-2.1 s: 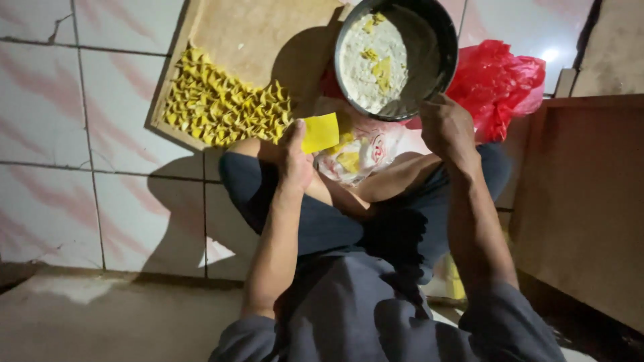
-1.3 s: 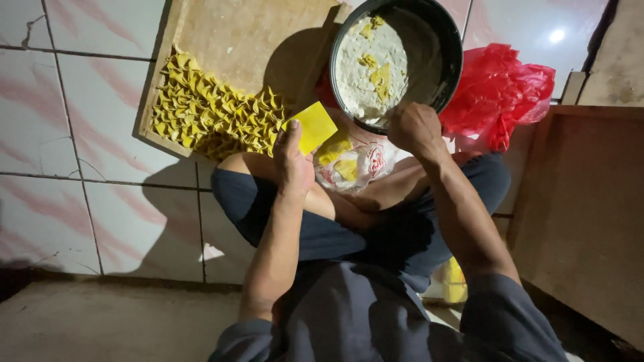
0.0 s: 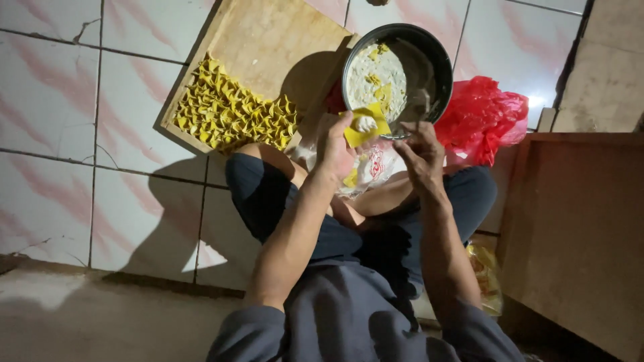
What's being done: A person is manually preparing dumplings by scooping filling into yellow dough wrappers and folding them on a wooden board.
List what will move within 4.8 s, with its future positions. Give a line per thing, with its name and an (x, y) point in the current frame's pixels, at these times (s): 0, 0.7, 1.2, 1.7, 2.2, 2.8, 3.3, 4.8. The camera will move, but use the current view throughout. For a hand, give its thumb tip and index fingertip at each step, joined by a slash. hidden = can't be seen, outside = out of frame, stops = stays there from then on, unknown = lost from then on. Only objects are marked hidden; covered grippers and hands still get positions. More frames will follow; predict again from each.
metal fork: (423, 113) (433, 128) (432, 129) (429, 131) (425, 128) (413, 120) (420, 109) (434, 122)
yellow dumpling wrapper: (365, 125) (389, 148) (387, 156) (385, 159) (381, 163) (380, 156) hidden hidden
left hand: (348, 103)/(361, 116) (380, 154)/(379, 146) (378, 158)/(380, 154) (377, 162)/(383, 155) (372, 163)/(373, 159) (369, 156)/(377, 158) (269, 70)/(278, 77) (332, 126)/(327, 123)
right hand: (397, 140)/(403, 124) (401, 146)/(406, 139) (393, 153)/(407, 134) (391, 160)/(411, 126) (384, 161)/(406, 123) (387, 152)/(406, 117) (397, 139)/(415, 114) (415, 147)/(426, 126)

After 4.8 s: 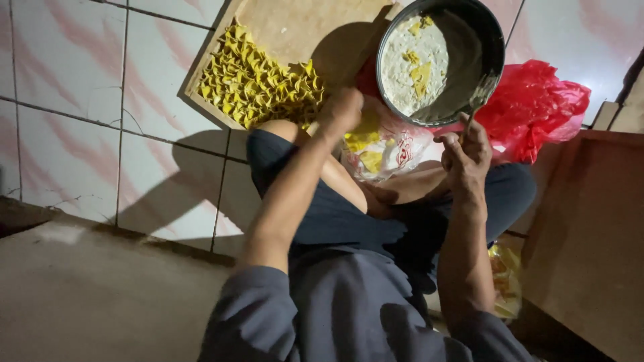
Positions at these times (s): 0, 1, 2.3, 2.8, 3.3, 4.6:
metal fork: (474, 109) (447, 121) (432, 100) (428, 104) (424, 111) (446, 109)
yellow dumpling wrapper: hidden (371, 128) (349, 112) (356, 94) (358, 90) (374, 80)
left hand: (359, 104)/(353, 101) (369, 129)/(369, 133) (334, 96)/(340, 99) (342, 80)/(344, 89) (345, 76)/(347, 84) (351, 65)/(359, 69)
right hand: (449, 135)/(464, 112) (428, 145)/(431, 135) (436, 118)/(431, 99) (439, 116)/(444, 116) (436, 122)/(441, 125) (454, 132)/(453, 119)

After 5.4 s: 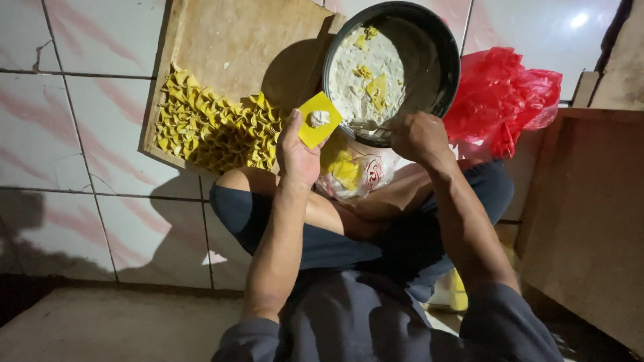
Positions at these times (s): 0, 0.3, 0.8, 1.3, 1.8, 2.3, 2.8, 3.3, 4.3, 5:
metal fork: (377, 128) (391, 137) (386, 139) (377, 143) (412, 144) (435, 155) (441, 190) (439, 180) (394, 157) (399, 131)
yellow dumpling wrapper: (317, 120) (315, 121) (310, 122) (347, 126) (329, 140) (359, 189) (378, 200) (369, 206) (357, 201) hidden
left hand: (295, 107)/(302, 110) (293, 111)/(300, 113) (287, 113)/(295, 114) (317, 120)/(327, 117) (302, 128)/(315, 125) (342, 196)/(353, 181) (360, 212)/(363, 210) (360, 216)/(352, 222) (356, 202)/(368, 198) (217, 104)/(227, 125)
right hand: (392, 136)/(397, 141) (395, 141)/(393, 139) (389, 143)/(388, 144) (391, 168)/(389, 153) (407, 173)/(409, 157) (384, 178)/(394, 166) (388, 197)/(398, 194) (378, 200)/(397, 169) (369, 191)/(390, 150) (378, 166)/(395, 136)

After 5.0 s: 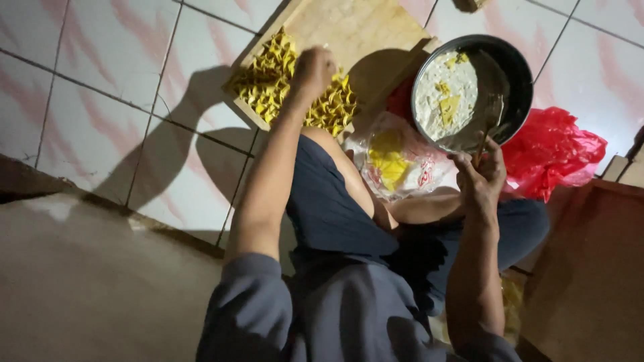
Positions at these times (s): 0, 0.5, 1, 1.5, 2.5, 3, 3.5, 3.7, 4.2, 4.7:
metal fork: (488, 129) (489, 128) (489, 130) (500, 135) (504, 134) (485, 132) (478, 138) (475, 137) (476, 137) (460, 147)
yellow dumpling wrapper: hidden hidden hidden hidden (406, 143) (401, 122) (407, 118) (406, 117) (414, 121) (446, 128)
left hand: (326, 63)/(329, 82) (320, 72)/(321, 63) (321, 74)/(320, 55) (398, 150)/(399, 151) (405, 122)/(409, 130) (396, 100)/(401, 110) (410, 100)/(407, 112) (406, 100)/(404, 109) (405, 105)/(411, 113) (428, 107)/(436, 114)
right hand: (457, 155)/(479, 135) (460, 150)/(477, 134) (460, 151)/(479, 135) (474, 160)/(490, 143) (503, 160)/(502, 143) (505, 137)/(503, 138) (501, 142)/(500, 147) (498, 150)/(493, 157) (490, 152)/(486, 143) (451, 170)/(463, 155)

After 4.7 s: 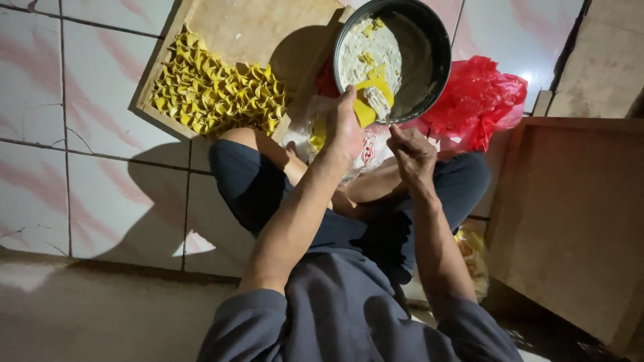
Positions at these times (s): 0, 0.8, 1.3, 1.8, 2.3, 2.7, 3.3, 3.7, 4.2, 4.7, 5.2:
metal fork: (387, 119) (383, 114) (383, 129) (401, 136) (431, 135) (458, 135) (452, 145) (440, 132) (436, 138) (415, 113) (421, 109)
yellow dumpling wrapper: (371, 102) (365, 99) (360, 106) (348, 106) (370, 144) (383, 145) (389, 158) (382, 156) (378, 160) (366, 154) (327, 123)
left hand: (347, 85)/(360, 90) (344, 89)/(351, 87) (340, 93)/(343, 95) (324, 89)/(331, 101) (367, 118)/(368, 128) (379, 166)/(375, 142) (379, 160)/(379, 159) (380, 159)/(379, 153) (375, 156)/(376, 153) (366, 154)/(382, 150) (319, 127)/(321, 130)
right hand: (385, 144)/(391, 127) (393, 141)/(395, 127) (397, 151)/(389, 137) (413, 159)/(409, 142) (382, 152)/(388, 143) (400, 151)/(417, 132) (392, 161)/(404, 151) (385, 158)/(403, 132) (383, 159)/(404, 127) (378, 151)/(400, 112) (388, 147)/(412, 108)

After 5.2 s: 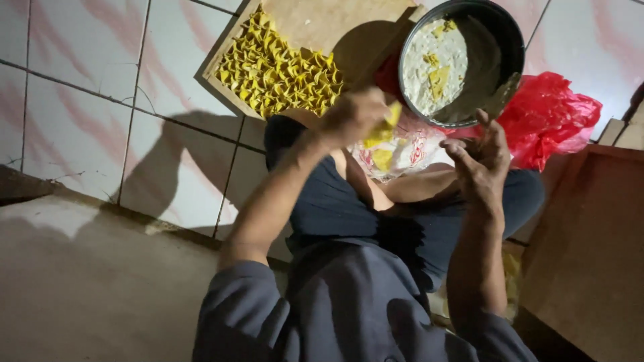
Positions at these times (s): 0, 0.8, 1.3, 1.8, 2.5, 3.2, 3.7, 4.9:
metal fork: (493, 113) (479, 109) (477, 113) (488, 117) (490, 139) (476, 128) (478, 111) (437, 109)
yellow dumpling wrapper: hidden hidden hidden hidden hidden (387, 127) (387, 121) (388, 106)
left hand: (381, 117)/(383, 120) (292, 46)/(300, 44) (299, 44)/(300, 47) (348, 63)/(348, 68) (382, 133)/(382, 135) (377, 118)/(380, 120) (384, 111)/(381, 107) (378, 89)/(380, 94)
right hand: (449, 147)/(483, 110) (443, 138)/(461, 114) (446, 139)/(460, 126) (473, 134)/(470, 117) (481, 159)/(478, 143) (469, 153)/(465, 135) (477, 144)/(476, 125) (446, 119)/(444, 117)

